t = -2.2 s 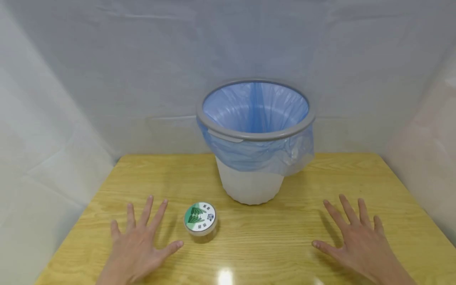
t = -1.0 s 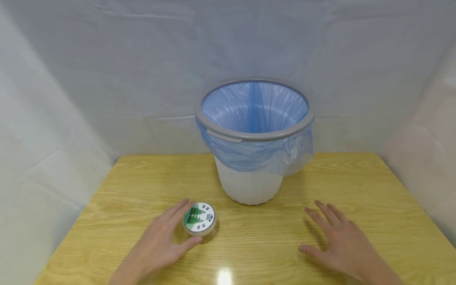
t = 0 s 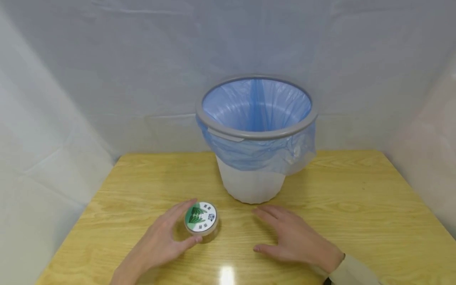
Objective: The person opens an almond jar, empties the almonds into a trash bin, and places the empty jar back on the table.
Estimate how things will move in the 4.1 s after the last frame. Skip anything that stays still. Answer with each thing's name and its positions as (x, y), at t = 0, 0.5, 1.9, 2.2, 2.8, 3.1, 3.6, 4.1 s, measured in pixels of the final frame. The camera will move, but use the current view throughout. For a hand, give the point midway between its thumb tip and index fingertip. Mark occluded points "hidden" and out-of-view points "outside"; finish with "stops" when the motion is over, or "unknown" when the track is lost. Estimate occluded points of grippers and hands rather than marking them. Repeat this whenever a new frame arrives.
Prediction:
clear plastic almond jar: (204, 227) (204, 226) (206, 224) (212, 223) (243, 231) (251, 235) (255, 234) (259, 235)
jar lid with green and white label: (201, 218) (201, 218) (203, 216) (206, 216) (227, 229) (236, 235) (241, 233) (244, 234)
left hand: (194, 215) (196, 214) (201, 220) (203, 218) (223, 231) (235, 233) (240, 232) (243, 232)
right hand: (247, 224) (225, 225) (203, 218) (208, 217) (231, 228) (239, 231) (248, 231) (252, 232)

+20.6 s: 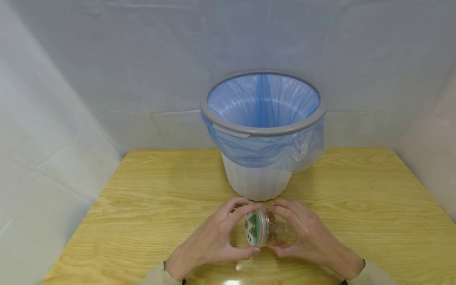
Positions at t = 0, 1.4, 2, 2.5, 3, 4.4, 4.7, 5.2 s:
left hand: (253, 225) (251, 236) (253, 232) (252, 230) (253, 227) (253, 224) (253, 224) (250, 230)

